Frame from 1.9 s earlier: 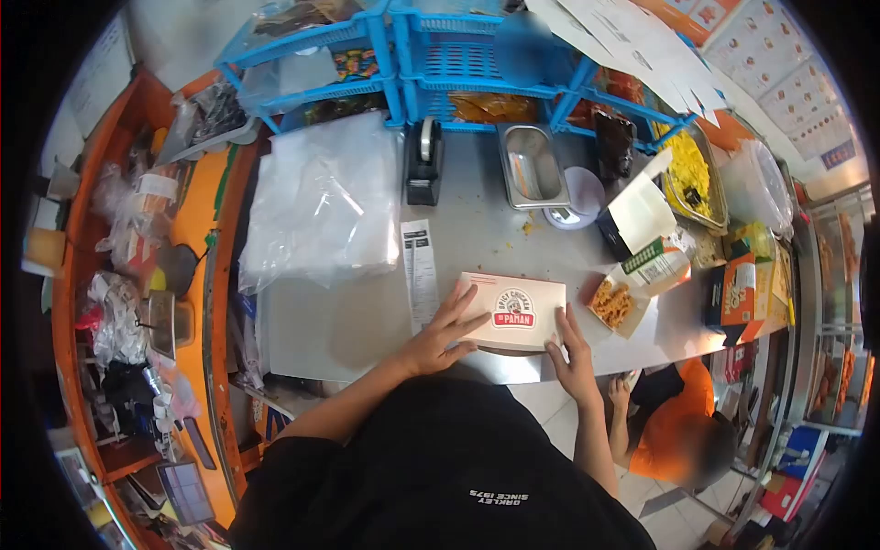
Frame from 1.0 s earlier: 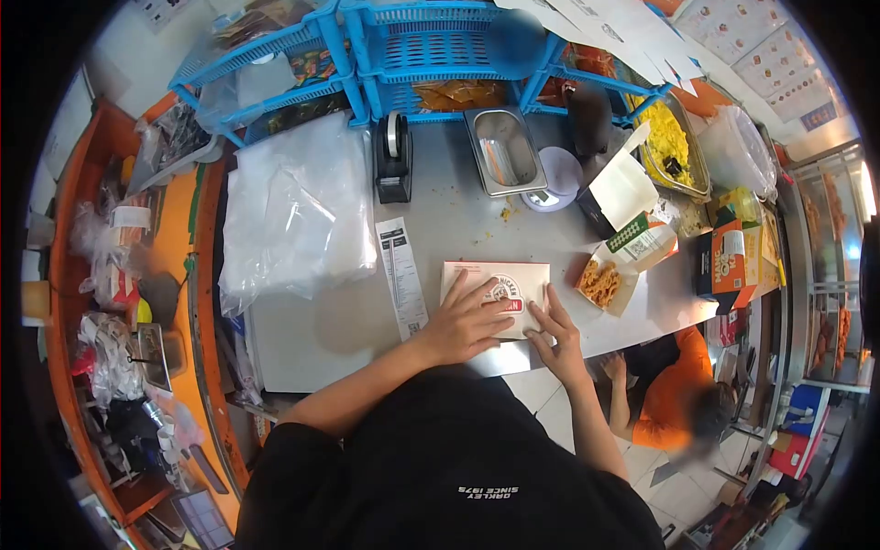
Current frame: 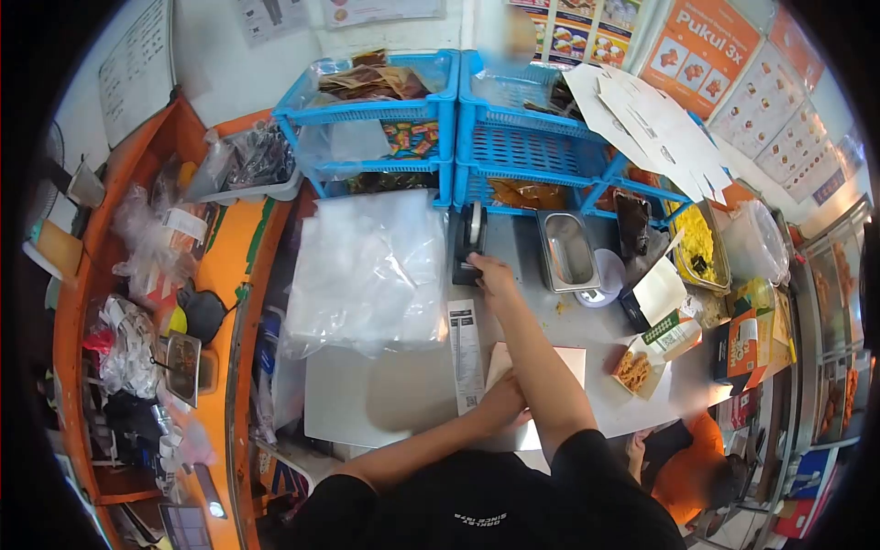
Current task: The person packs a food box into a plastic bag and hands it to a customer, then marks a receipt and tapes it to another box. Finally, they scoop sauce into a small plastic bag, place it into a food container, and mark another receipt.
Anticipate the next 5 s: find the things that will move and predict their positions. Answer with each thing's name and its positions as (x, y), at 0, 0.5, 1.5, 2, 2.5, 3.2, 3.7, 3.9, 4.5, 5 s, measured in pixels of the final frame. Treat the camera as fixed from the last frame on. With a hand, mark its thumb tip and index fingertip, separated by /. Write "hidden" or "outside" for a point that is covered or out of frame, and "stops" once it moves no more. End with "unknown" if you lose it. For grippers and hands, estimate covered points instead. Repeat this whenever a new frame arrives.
small white and orange food box: (639, 367) (639, 367) (636, 368) (554, 360) (552, 372) (564, 363) (548, 364) (505, 350) (344, 325) (407, 314)
left hand: (537, 403)/(543, 389) (539, 404)/(543, 397) (550, 403)/(561, 377) (555, 323)/(562, 282) (543, 393)/(568, 343) (574, 396)/(595, 339) (541, 406)/(539, 343) (520, 391)/(497, 333) (339, 348)/(310, 309) (404, 345)/(367, 303)
right hand: (467, 253)/(465, 258) (586, 333)/(583, 326) (660, 382)/(660, 382) (592, 341)/(603, 323) (571, 380)/(567, 359) (584, 382)/(617, 350) (579, 361)/(587, 334) (535, 340)/(537, 315) (472, 272)/(477, 281) (417, 337)/(418, 347)

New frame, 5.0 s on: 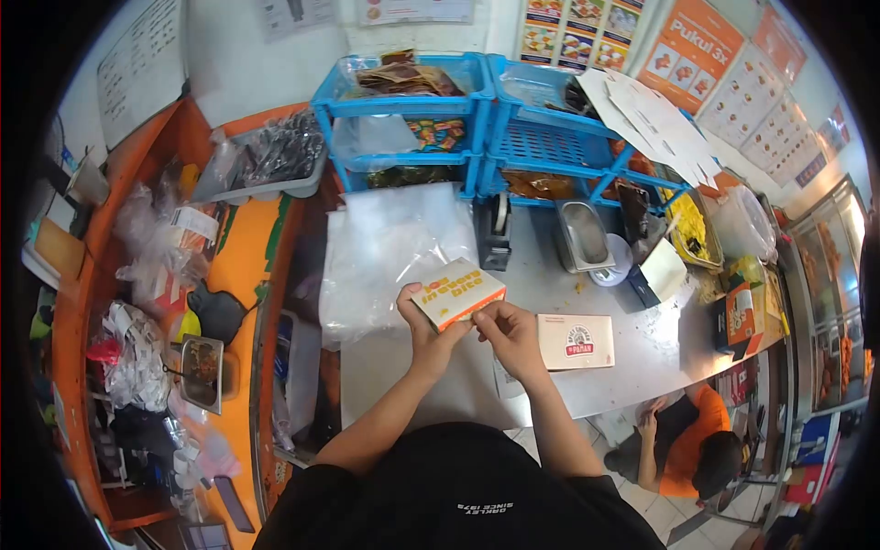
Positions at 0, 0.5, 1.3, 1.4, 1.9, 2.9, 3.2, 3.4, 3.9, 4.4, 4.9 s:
small white and orange food box: (458, 293) (582, 335) (591, 338) (591, 338) (591, 338) (591, 338) (591, 338) (591, 338) (591, 338) (591, 338) hidden
long printed receipt: (503, 368) (503, 368) (503, 368) (503, 368) (467, 367) (387, 361) (361, 375) (357, 384) (290, 428) (234, 476) (187, 463)
left hand: (463, 320)/(423, 283) (579, 366)/(568, 316) (483, 285)/(483, 281) (482, 291)/(480, 281) (510, 370)/(509, 344) (417, 338)/(414, 314) (381, 356)/(379, 342) (373, 358)/(367, 342) (319, 408)/(305, 393) (253, 463)/(250, 455) (184, 459)/(185, 456)
right hand: (478, 310)/(477, 320) (625, 346)/(626, 331) (511, 240)/(524, 229) (495, 235)/(500, 239) (490, 283)/(511, 278) (502, 239)/(502, 240) (499, 260)/(503, 265) (506, 258)/(511, 264) (299, 392)/(288, 384) (213, 363)/(211, 334) (228, 284)/(235, 269)

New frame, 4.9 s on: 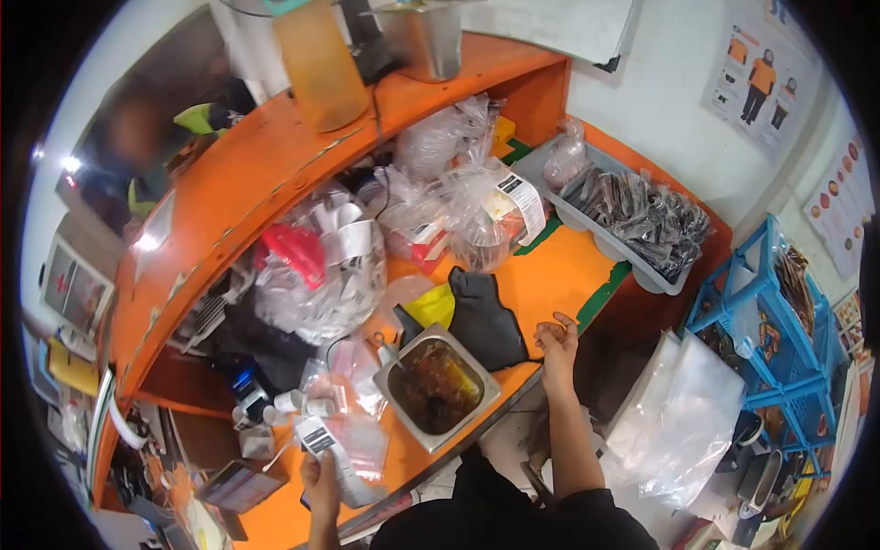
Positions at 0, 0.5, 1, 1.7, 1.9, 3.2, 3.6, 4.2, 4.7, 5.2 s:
long printed receipt: (330, 456) (331, 391) (331, 391) (258, 449) (241, 480) (284, 484) (413, 523) outside outside outside
tied plastic bag with packed food: (488, 213) (488, 213) (486, 200) (498, 214) (419, 208) (128, 231) stops
left hand: (327, 448)/(331, 446) (327, 391)/(331, 385) (325, 389)/(328, 382) (262, 447)/(264, 440) (241, 472)/(244, 467) (281, 481)/(284, 469) (408, 508)/(417, 500) (613, 546)/(620, 537) (675, 546)/(681, 538) (710, 540)/(714, 533)
right hand: (540, 325)/(555, 312) (554, 291)/(551, 296) (513, 186)/(524, 160) (520, 131)/(526, 119) outside (300, 434)/(306, 431) (420, 546)/(418, 531) outside outside/(726, 544) outside

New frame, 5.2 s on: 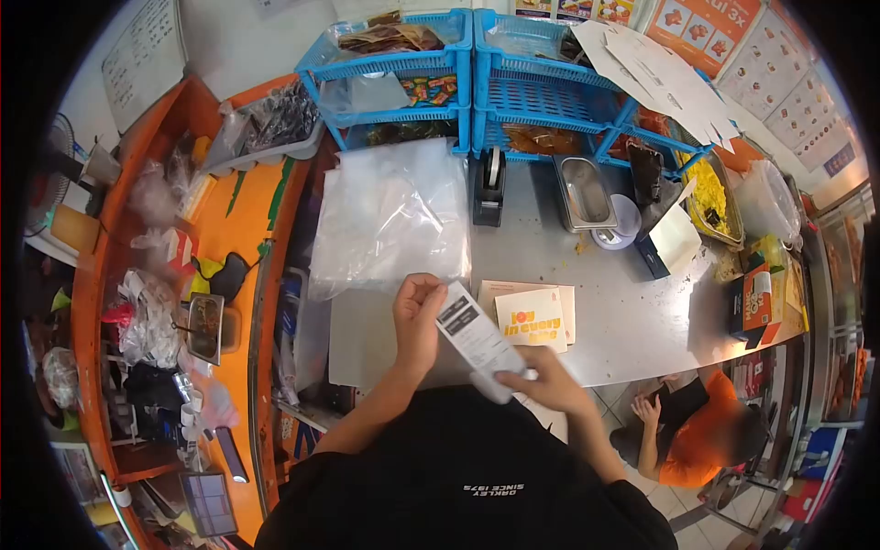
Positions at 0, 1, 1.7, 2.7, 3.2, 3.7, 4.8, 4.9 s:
cream chicken box with red logo: (527, 312) (527, 312) (500, 325) (438, 340) (438, 340) (447, 346) (424, 361) (424, 361)
small white and orange food box: (531, 322) (531, 322) (506, 335) (445, 340) (443, 341) (432, 345) (418, 352) (418, 352)
long printed receipt: (478, 340) (529, 316) (509, 334) (446, 341) (448, 348) (442, 351) (361, 377) hidden
large clear plastic bag: hidden hidden hidden hidden hidden (386, 224) (326, 313) (322, 329)
left hand: (444, 286)/(441, 276) (470, 298)/(468, 298) (521, 367)/(542, 320) (475, 372)/(476, 338) (463, 376)/(464, 310) (434, 385)/(380, 320) (283, 312)/(299, 304) (293, 352)/(295, 346)
right hand: (498, 378)/(494, 356) (558, 310)/(562, 306) (539, 328)/(542, 322) (506, 228)/(515, 233) (486, 341)/(496, 348) (490, 340)/(489, 328) (322, 265)/(324, 260) (322, 299)/(324, 292)

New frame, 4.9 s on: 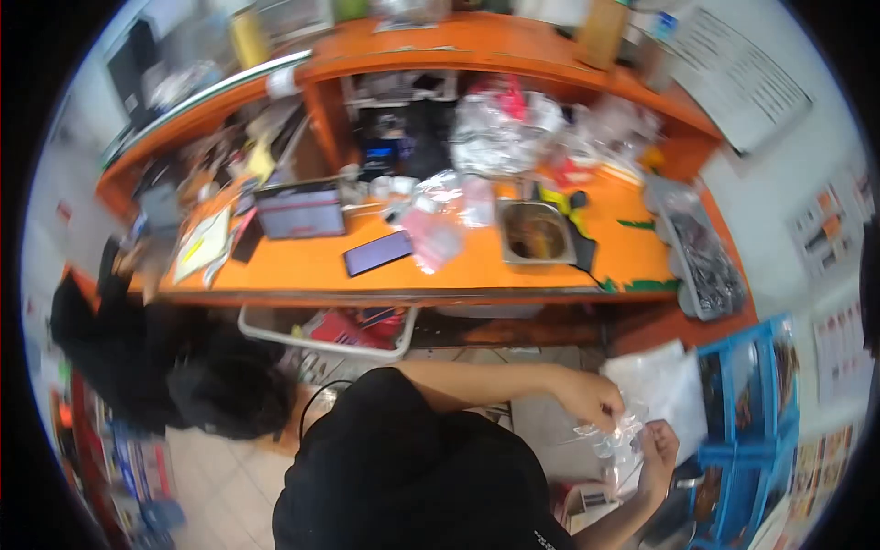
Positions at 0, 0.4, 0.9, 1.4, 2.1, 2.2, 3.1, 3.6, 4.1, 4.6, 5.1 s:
large clear plastic bag: (615, 437) (540, 395) (468, 434) (465, 364) (372, 366) (338, 349) (407, 346) (412, 350) (409, 354) (405, 352) (430, 350)
left hand: (605, 428)/(603, 421) (523, 399)/(513, 399) (466, 466)/(442, 459) (368, 363)/(367, 347) (301, 341)/(300, 355) (270, 298)/(274, 309) (299, 241)/(271, 231) (298, 241)/(268, 234) (298, 240)/(265, 229) (298, 240)/(265, 228) (372, 264)/(354, 238)
right hand: (638, 433)/(642, 431) (525, 413)/(521, 412) (466, 445)/(466, 442) (542, 387)/(537, 381) (460, 354)/(445, 370) (431, 371)/(419, 385) (448, 353)/(430, 364) (455, 355)/(435, 366) (448, 359)/(430, 371) (441, 356)/(425, 368) (448, 375)/(443, 378)

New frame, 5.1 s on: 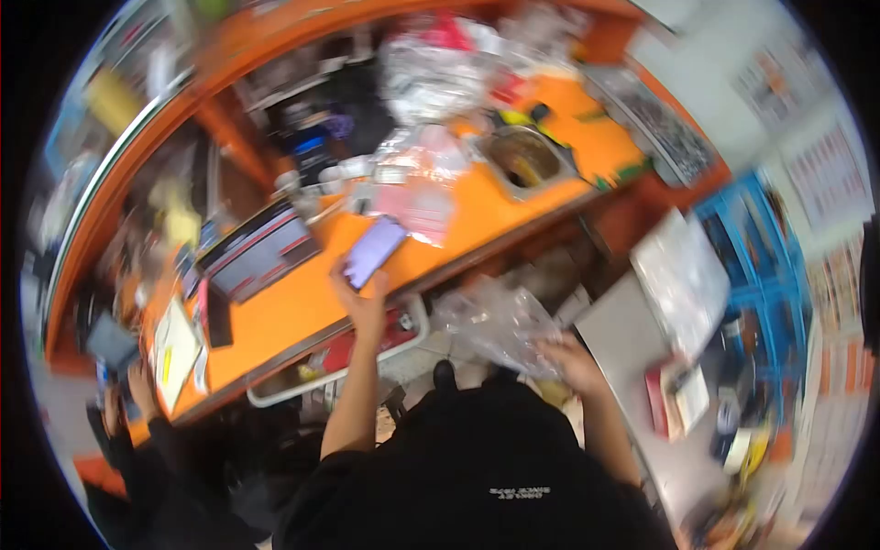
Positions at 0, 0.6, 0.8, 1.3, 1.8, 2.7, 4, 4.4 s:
large clear plastic bag: (498, 324) (643, 312) (679, 329) (663, 360) (649, 337) (637, 348) (646, 349) (671, 349)
left hand: (390, 271)/(348, 252) (632, 280)/(632, 280) (676, 306)/(673, 304) (638, 336)/(638, 327) (665, 353)/(666, 341) (610, 352)/(644, 316) (642, 359)/(647, 336) (755, 229)/(749, 199)
right hand: (536, 340)/(530, 344) (659, 357)/(668, 355) (691, 365)/(686, 351) (678, 368)/(677, 352) (631, 368)/(665, 339) (636, 377)/(651, 359) (738, 430)/(735, 428) (742, 354)/(743, 347)

